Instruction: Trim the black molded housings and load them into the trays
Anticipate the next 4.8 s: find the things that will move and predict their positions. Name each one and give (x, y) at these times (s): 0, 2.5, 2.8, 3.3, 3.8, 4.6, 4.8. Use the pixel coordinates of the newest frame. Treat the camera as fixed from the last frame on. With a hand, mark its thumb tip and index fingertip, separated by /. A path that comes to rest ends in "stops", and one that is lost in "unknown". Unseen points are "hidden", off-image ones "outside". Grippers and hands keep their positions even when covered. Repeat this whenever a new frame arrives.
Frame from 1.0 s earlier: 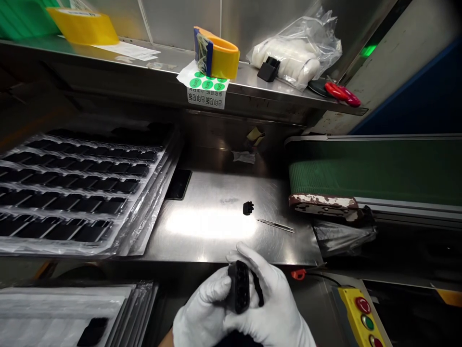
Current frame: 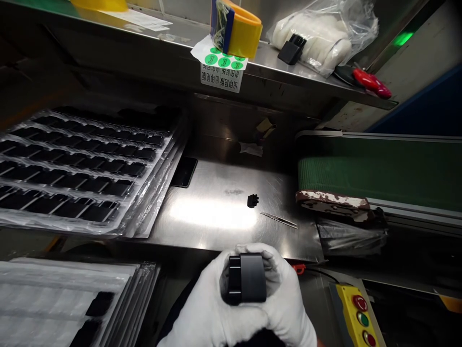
black molded housing: (253, 200) (253, 200) (247, 197) (225, 246) (236, 261) (227, 267) (227, 270)
left hand: (262, 318)/(265, 274) (238, 177)/(249, 169) (260, 197)/(258, 197) (248, 259)/(237, 241) (245, 266)/(247, 252) (234, 282)/(228, 250) (236, 293)/(222, 241)

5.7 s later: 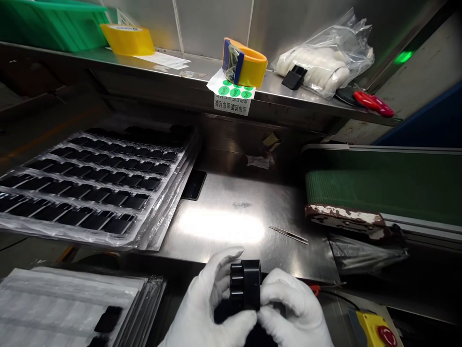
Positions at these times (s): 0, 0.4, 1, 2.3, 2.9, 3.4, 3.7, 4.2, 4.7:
black molded housing: (245, 284) (247, 287) (244, 296) (246, 292) (251, 296) (249, 294) (251, 298) (248, 287) (248, 283)
left hand: (251, 315)/(240, 254) (257, 308)/(254, 275) (252, 273)/(244, 282) (269, 315)/(256, 296) (258, 307)/(263, 294) (269, 310)/(258, 295) (251, 304)/(260, 292) (260, 307)/(253, 262) (266, 309)/(255, 269)
right hand: (257, 308)/(254, 313) (261, 305)/(255, 309) (249, 317)/(253, 322) (265, 308)/(258, 311) (251, 311)/(271, 320) (266, 274)/(268, 310) (260, 285)/(274, 316) (257, 293)/(268, 317) (254, 295)/(266, 315)

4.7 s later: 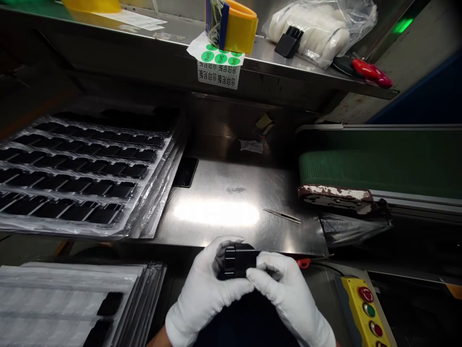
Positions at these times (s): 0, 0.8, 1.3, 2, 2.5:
black molded housing: (240, 261) (230, 250) (274, 318) outside outside
orange air blow gun: (304, 263) (304, 263) (319, 273) outside outside
left hand: (258, 283)/(247, 248) (242, 259)/(246, 259) outside/(293, 324) outside outside
right hand: (246, 272)/(258, 289) (253, 264)/(254, 273) (300, 256)/(296, 253) outside outside

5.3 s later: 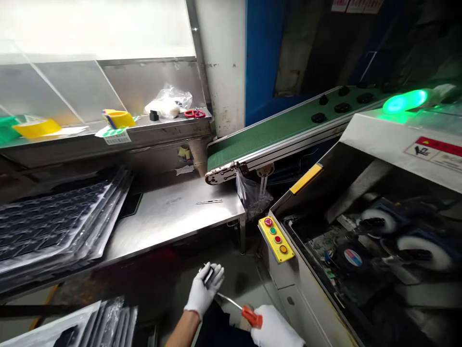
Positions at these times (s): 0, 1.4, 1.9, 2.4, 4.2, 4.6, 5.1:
black molded housing: (208, 276) (128, 216) (106, 229) (118, 229) (130, 220) (138, 222) (134, 222)
orange air blow gun: (250, 316) (210, 225) stops
left hand: (210, 265)/(213, 266) (124, 209)/(132, 211) unknown
right hand: (256, 329)/(257, 330) (128, 234)/(138, 206) (116, 234)/(112, 209) (111, 246)/(121, 222) (125, 231)/(128, 213) (138, 222)/(142, 222) (136, 230)/(139, 227)

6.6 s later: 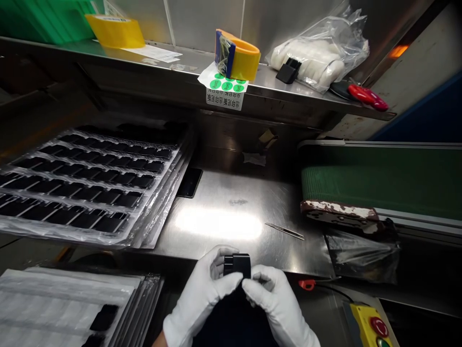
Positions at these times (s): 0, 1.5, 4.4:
black molded housing: (237, 266) (243, 283) (225, 286)
left hand: (245, 277)/(240, 254) (252, 296)/(255, 275) (224, 276)/(235, 291)
right hand: (241, 286)/(245, 293) (245, 297)/(245, 273) (220, 296)/(224, 254)

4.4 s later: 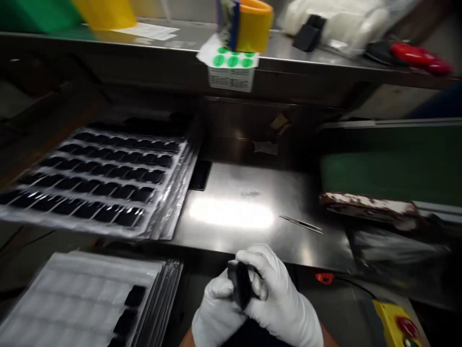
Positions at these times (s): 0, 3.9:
left hand: (239, 273)/(251, 288) outside
right hand: (236, 293)/(238, 253) outside

